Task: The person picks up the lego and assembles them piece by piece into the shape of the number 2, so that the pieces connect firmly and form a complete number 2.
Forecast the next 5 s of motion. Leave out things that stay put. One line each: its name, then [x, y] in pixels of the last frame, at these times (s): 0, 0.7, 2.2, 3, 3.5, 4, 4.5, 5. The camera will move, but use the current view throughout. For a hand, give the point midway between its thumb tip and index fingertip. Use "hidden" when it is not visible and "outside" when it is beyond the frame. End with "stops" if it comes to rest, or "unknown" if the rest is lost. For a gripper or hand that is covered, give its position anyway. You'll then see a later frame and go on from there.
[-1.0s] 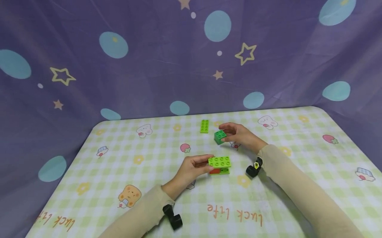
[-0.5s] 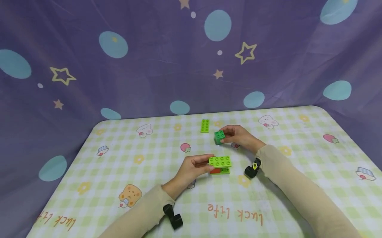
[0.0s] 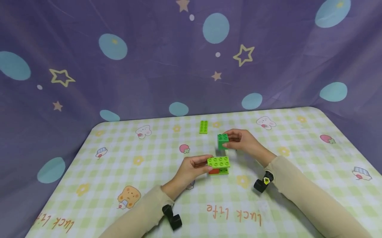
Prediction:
green square lego brick: [223, 141] [226, 152] [225, 157] stops
right hand: [218, 141] [221, 151] [220, 159] stops

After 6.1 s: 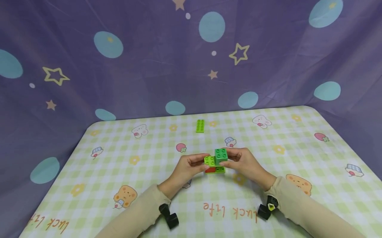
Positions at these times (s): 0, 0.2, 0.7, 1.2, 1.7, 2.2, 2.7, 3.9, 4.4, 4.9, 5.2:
right hand: [213, 157] [213, 158] [213, 158] [217, 158] [222, 147] [210, 132] [200, 121] [197, 122] [196, 125] stops

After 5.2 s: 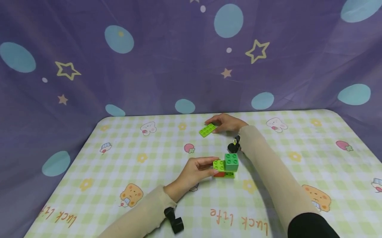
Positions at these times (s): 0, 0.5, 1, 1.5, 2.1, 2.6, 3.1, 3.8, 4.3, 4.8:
lime green flat lego plate: [208, 130] [218, 130] [225, 134] [228, 144] [228, 156] stops
right hand: [205, 128] [216, 130] [222, 134] [227, 144] [226, 156] stops

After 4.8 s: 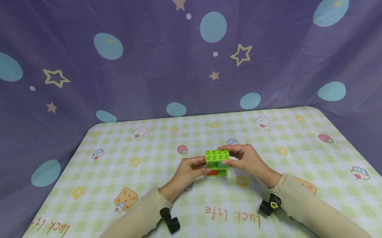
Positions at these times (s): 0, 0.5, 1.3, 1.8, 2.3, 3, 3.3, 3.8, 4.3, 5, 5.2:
right hand: [215, 155] [215, 155] [214, 155] [214, 155] [214, 154] [220, 157] [222, 161] stops

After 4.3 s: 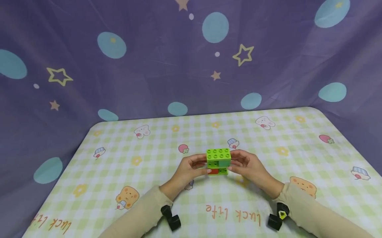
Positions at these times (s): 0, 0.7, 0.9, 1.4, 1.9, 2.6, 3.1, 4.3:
green square lego brick: [224, 163] [225, 162] [225, 162] [224, 160] [224, 157] [222, 150] [219, 146] [219, 144]
lime green flat lego plate: [218, 155] [219, 154] [219, 153] [218, 151] [218, 148] [217, 140] [215, 136] [214, 137]
lime and red lego assembly: [217, 167] [218, 167] [217, 167] [217, 166] [218, 166] [215, 163] [212, 160] [214, 159]
left hand: [207, 163] [205, 164] [205, 164] [205, 164] [205, 162] [202, 157] stops
right hand: [223, 161] [223, 160] [224, 160] [224, 160] [224, 159] [222, 154] [219, 152] [219, 151]

